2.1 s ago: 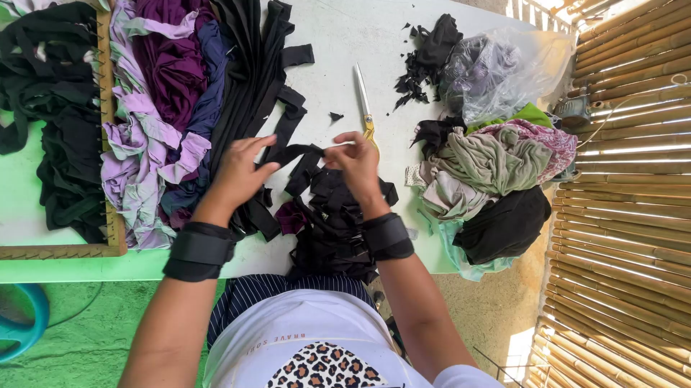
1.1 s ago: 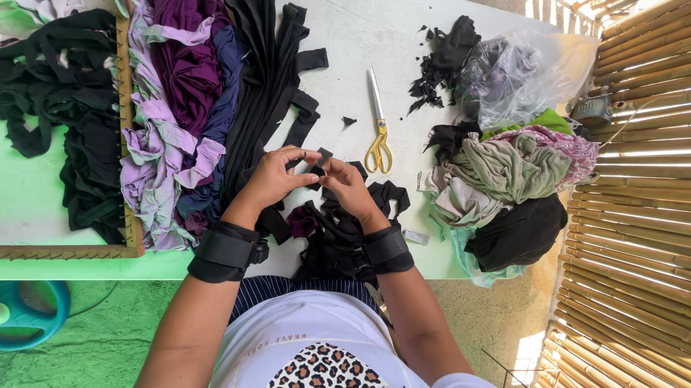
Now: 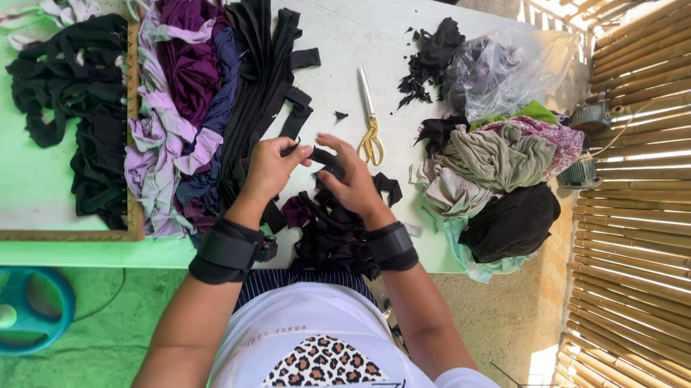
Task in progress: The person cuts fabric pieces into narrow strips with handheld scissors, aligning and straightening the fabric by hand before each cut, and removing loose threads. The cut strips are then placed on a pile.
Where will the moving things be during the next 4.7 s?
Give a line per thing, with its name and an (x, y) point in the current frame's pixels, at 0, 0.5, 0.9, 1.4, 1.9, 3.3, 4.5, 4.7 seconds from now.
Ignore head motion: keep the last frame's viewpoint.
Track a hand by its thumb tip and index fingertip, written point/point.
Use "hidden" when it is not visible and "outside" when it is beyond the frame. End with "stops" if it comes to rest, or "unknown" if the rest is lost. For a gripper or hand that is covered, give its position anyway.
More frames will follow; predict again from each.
long black fabric strip: (317, 156) (299, 156) (301, 157) (336, 158) (343, 151) (335, 135) (329, 145) (327, 146)
left hand: (310, 147)/(308, 154) (295, 144)/(285, 157) (301, 168)/(297, 139) (331, 162)/(330, 162) (343, 157)/(342, 148) (333, 131)/(331, 127) (324, 136)/(326, 136) (325, 136)/(326, 137)
right hand: (321, 174)/(319, 140) (300, 163)/(306, 151) (320, 151)/(318, 153) (352, 150)/(352, 150) (347, 154)/(347, 154) (338, 128)/(335, 131) (326, 156)/(328, 150) (328, 158)/(329, 151)

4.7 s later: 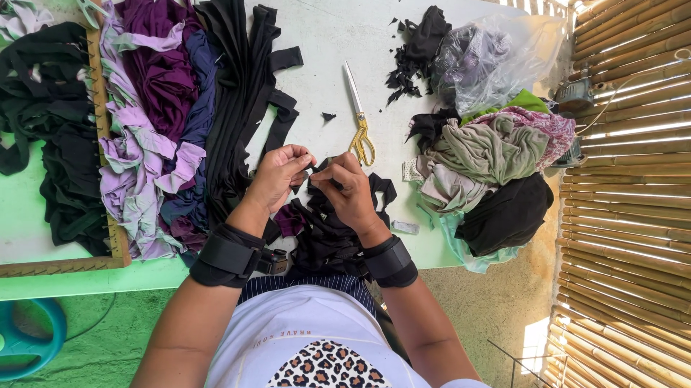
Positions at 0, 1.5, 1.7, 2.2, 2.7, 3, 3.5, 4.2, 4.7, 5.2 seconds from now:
long black fabric strip: (313, 169) (321, 169) (322, 166) (320, 159) (316, 157) (309, 164) (315, 165) (319, 162) (306, 145) (309, 153)
left hand: (309, 156)/(311, 157) (318, 170)/(316, 168) (318, 167)/(316, 163) (318, 155)/(315, 152) (315, 156)/(316, 158) (307, 152)/(313, 160) (313, 159)/(318, 164) (318, 156)/(314, 153) (291, 143)/(287, 142) (305, 155)/(302, 154)
right hand: (315, 184)/(315, 177) (324, 164)/(325, 160) (322, 160)/(325, 158) (321, 158)/(324, 154) (321, 156)/(321, 150) (318, 163)/(317, 157) (321, 166)/(321, 158) (326, 162)/(326, 156) (323, 156)/(325, 147) (315, 159)/(316, 153)

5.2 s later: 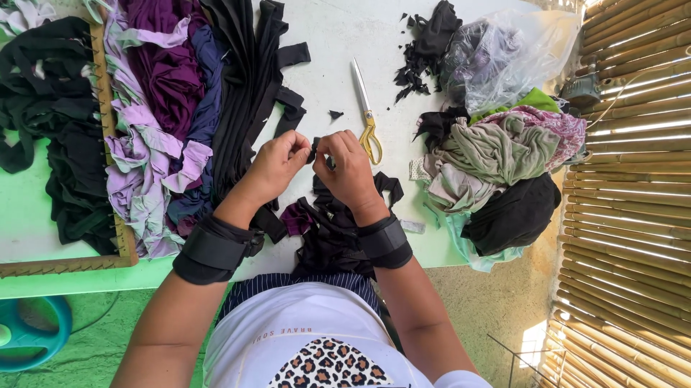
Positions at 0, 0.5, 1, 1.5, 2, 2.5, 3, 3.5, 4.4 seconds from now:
long black fabric strip: (314, 149) (321, 146) (323, 148) (331, 152) (315, 179) (314, 180) (324, 172) (323, 182) (317, 176)
left hand: (310, 150)/(307, 149) (319, 157)/(313, 151) (315, 149)/(309, 142) (324, 160)/(322, 152) (315, 177)/(308, 167) (307, 185)/(307, 178) (326, 185)/(326, 170) (320, 188)/(307, 190) (316, 177)/(320, 187)
right hand: (321, 155)/(322, 149) (328, 153)/(334, 149) (330, 157)/(335, 155) (344, 156)/(332, 131) (318, 181)/(324, 189) (319, 185)/(326, 187) (339, 183)/(331, 153) (326, 189)/(343, 190) (318, 175)/(324, 173)

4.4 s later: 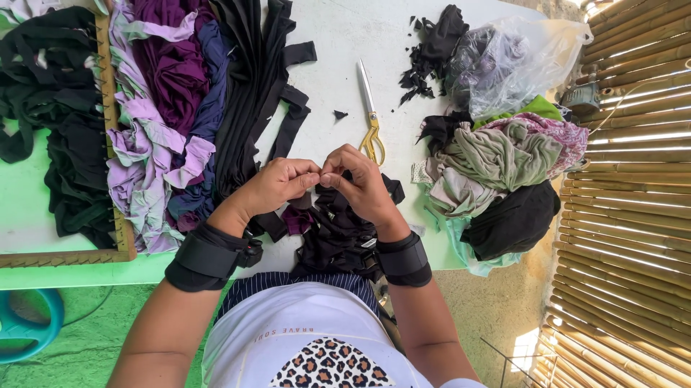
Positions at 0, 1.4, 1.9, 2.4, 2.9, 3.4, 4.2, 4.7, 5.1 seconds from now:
gold-handled scissors: (371, 113) (371, 113) (371, 113) (371, 113) (371, 113) (371, 113) (372, 120) (352, 153) (359, 136)
long black fabric strip: (320, 178) (325, 139) (331, 167) (318, 190) (323, 179) (321, 164) (288, 153) (290, 146) (312, 140)
left hand: (318, 178)/(322, 189) (321, 150)/(323, 148) (329, 174)/(336, 170) (318, 191)/(316, 199) (320, 173)/(330, 183) (315, 165)/(327, 163) (274, 158)/(270, 150) (271, 139)/(270, 136) (303, 122)/(302, 116)
right hand: (321, 177)/(326, 175) (324, 163)/(329, 168) (337, 164)/(326, 146) (315, 194)/(322, 194) (330, 174)/(334, 176) (331, 169)/(336, 158) (366, 155)/(374, 137) (361, 186)/(360, 163) (352, 180)/(365, 146)

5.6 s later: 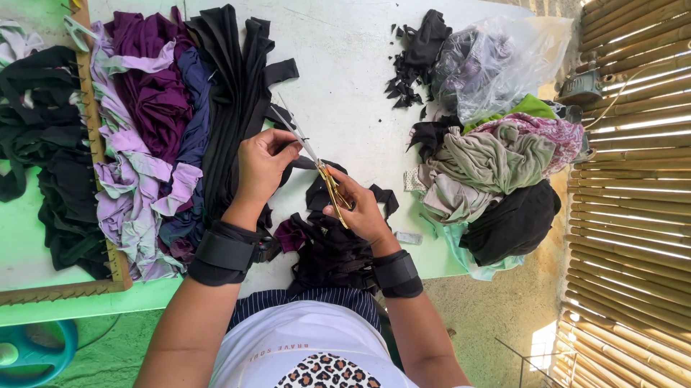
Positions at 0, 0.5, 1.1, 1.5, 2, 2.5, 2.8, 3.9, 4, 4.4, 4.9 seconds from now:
gold-handled scissors: (316, 161) (321, 163) (340, 149) (332, 123) (334, 143) (318, 170) (317, 168) (358, 126) stops
long black fabric strip: (301, 157) (309, 157) (310, 157) (316, 146) (309, 149) (308, 148) (305, 147) (290, 153) (298, 160) (312, 156) (246, 162)
left hand: (300, 143)/(298, 141) (309, 145)/(310, 141) (302, 160)/(310, 148) (305, 179)/(320, 152) (299, 159)/(298, 148) (303, 155)/(298, 149) (301, 154)/(297, 147) (285, 173)/(276, 149) (304, 179)/(301, 154) (276, 167)/(272, 174) (89, 143)/(98, 157)
right hand: (322, 213)/(329, 166) (327, 213)/(332, 175) (331, 188)/(338, 159) (312, 169)/(327, 135) (320, 186)/(335, 152) (319, 216)/(328, 180) (319, 216)/(325, 183) (353, 163)/(357, 130) (331, 166)/(330, 121) (368, 142)/(365, 149) (375, 171)/(378, 176)

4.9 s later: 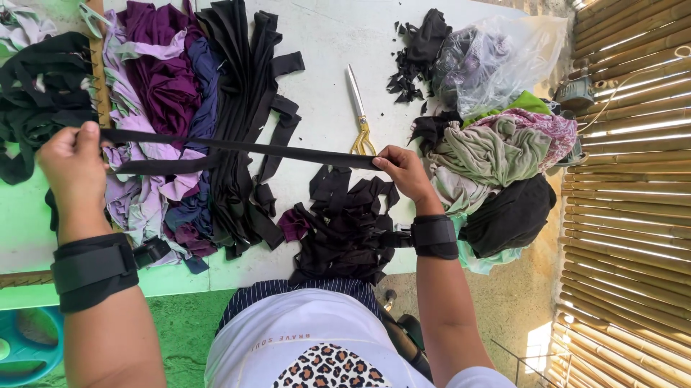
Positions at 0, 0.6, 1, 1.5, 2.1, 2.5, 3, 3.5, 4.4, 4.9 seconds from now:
long black fabric strip: (248, 148) (285, 157) (333, 158) (333, 160) (322, 169) (313, 179) (289, 162) (286, 155) (284, 157) (300, 157)
left hand: (95, 124)/(102, 139) (236, 141)/(236, 121) (338, 135)/(352, 150) (332, 152)/(337, 161) (309, 153)/(309, 158) (303, 171)/(292, 171) (277, 148)/(275, 146) (212, 132)/(210, 135) (279, 148)/(271, 153) (292, 158)/(286, 156)
right hand: (374, 161)/(377, 166) (352, 163)/(347, 158) (347, 156)/(350, 147) (343, 157)/(343, 151) (341, 162)/(343, 163) (326, 175)/(331, 171) (299, 188)/(300, 157) (354, 174)/(357, 173) (294, 167)/(283, 139) (309, 156)/(305, 169)

